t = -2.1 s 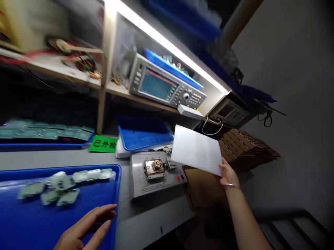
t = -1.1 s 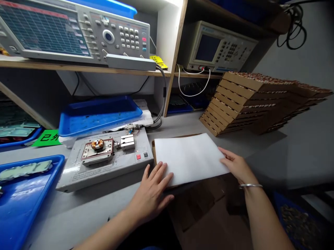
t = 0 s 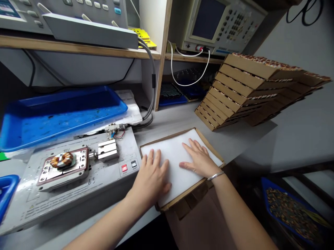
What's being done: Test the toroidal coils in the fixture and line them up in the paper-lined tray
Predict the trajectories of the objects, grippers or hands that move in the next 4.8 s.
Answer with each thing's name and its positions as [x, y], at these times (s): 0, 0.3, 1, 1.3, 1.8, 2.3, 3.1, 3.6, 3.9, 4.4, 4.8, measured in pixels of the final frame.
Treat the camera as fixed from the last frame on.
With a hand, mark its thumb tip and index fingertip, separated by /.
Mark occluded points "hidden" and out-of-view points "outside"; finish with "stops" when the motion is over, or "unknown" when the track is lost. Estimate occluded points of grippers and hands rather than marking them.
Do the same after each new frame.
copper toroidal coil: [63, 160] [63, 160] [63, 160] [63, 160] [63, 162] [65, 165] [107, 137] [146, 150] stops
copper toroidal coil: hidden hidden hidden hidden hidden hidden outside [80, 227] [75, 233] outside [9, 223]
copper toroidal coil: hidden hidden hidden hidden hidden hidden outside [78, 249] outside outside outside
left hand: [168, 182]/[168, 163] [176, 201]/[168, 156] [154, 203]/[147, 179] outside outside outside outside/[38, 223] [67, 231]/[92, 207] [59, 233]/[94, 207] outside outside/[66, 233]
right hand: [179, 164]/[183, 143] [184, 156]/[188, 135] [184, 173]/[180, 153] [96, 222]/[84, 197] [38, 176]/[30, 169] [42, 173]/[30, 171] [95, 150]/[83, 138] [146, 156]/[140, 153] [147, 157]/[139, 152] outside [30, 225]/[7, 214]

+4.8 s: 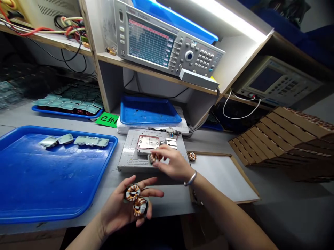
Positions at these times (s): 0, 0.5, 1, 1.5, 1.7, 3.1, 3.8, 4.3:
copper toroidal coil: [154, 158] [149, 141] [150, 141] [203, 154] [201, 156] stops
copper toroidal coil: [133, 192] [125, 190] [127, 188] [144, 185] [147, 185] [148, 139] [150, 140] [214, 150]
copper toroidal coil: [140, 207] [136, 201] [141, 195] [151, 196] [154, 195] [142, 192] [142, 191] [144, 190]
left hand: [138, 177]/[157, 180] [131, 175]/[148, 178] [136, 175]/[148, 176] [147, 174]/[156, 176] [150, 174]/[159, 176] [135, 171]/[150, 174] [138, 175]/[149, 174] [141, 176]/[148, 173]
right hand: [154, 164]/[149, 154] [149, 142]/[144, 137] [150, 142]/[146, 136] [205, 157]/[202, 150] [202, 159]/[199, 153] [150, 142]/[144, 137] [151, 142]/[146, 137] [211, 153]/[207, 147]

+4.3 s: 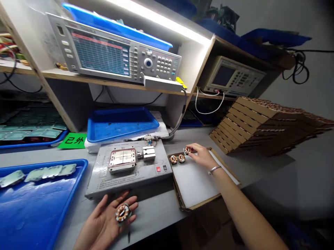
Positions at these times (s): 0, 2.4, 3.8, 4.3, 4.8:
copper toroidal coil: [188, 150] [187, 157] stops
copper toroidal coil: [123, 213] [129, 152] hidden [193, 156] [193, 156]
copper toroidal coil: [52, 172] [52, 172] hidden hidden outside
copper toroidal coil: [35, 176] [35, 176] hidden hidden outside
left hand: [116, 199]/[127, 191] [110, 200]/[120, 196] [56, 178]/[59, 167] [52, 180]/[53, 175] outside
right hand: [189, 153]/[185, 147] [128, 152]/[124, 145] [155, 150]/[146, 144] [56, 173]/[58, 171] [66, 174]/[53, 166]

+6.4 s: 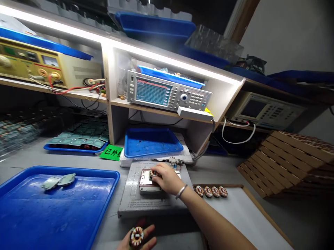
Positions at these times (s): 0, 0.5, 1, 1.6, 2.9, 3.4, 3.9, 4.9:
copper toroidal coil: [154, 174] [233, 183] [230, 189] stops
copper toroidal coil: hidden hidden [146, 237] [144, 241] [167, 173] [241, 190] [236, 189] hidden
copper toroidal coil: hidden hidden outside outside outside outside outside [156, 176]
right hand: [154, 178]/[150, 171] [236, 187]/[229, 180] [235, 192]/[225, 181] [153, 239]/[138, 237] [169, 174]/[164, 166] [243, 193]/[236, 184] [243, 193]/[233, 181] [159, 177]/[152, 166]

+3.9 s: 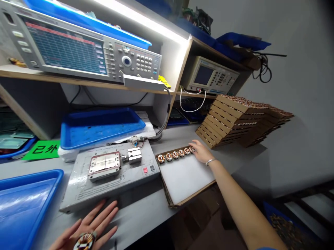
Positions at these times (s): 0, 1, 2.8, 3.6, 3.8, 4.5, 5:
copper toroidal coil: [84, 243] [109, 156] [197, 147] stops
copper toroidal coil: hidden outside [110, 209] [102, 162] [102, 160] [104, 160] [169, 166]
copper toroidal coil: hidden hidden [107, 230] outside outside [73, 247] [107, 227]
left hand: [88, 219]/[104, 200] outside [113, 197]/[124, 195] [73, 212]/[104, 202] [65, 214]/[98, 204] [78, 209]/[103, 205] [112, 196]/[125, 198]
right hand: [196, 150]/[189, 144] [108, 160]/[97, 151] [202, 149]/[195, 141] [103, 168]/[95, 162] [103, 161]/[96, 158] [105, 162]/[100, 158] [172, 169]/[168, 157]

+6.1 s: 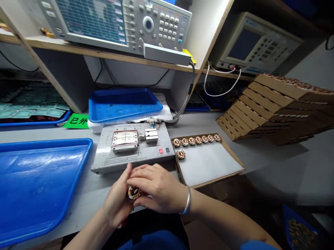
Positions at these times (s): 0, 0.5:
copper toroidal coil: [134, 191] [124, 134]
left hand: [135, 166]/[146, 167] [105, 171]/[120, 169]
right hand: [132, 209]/[127, 185] [126, 139]/[117, 129]

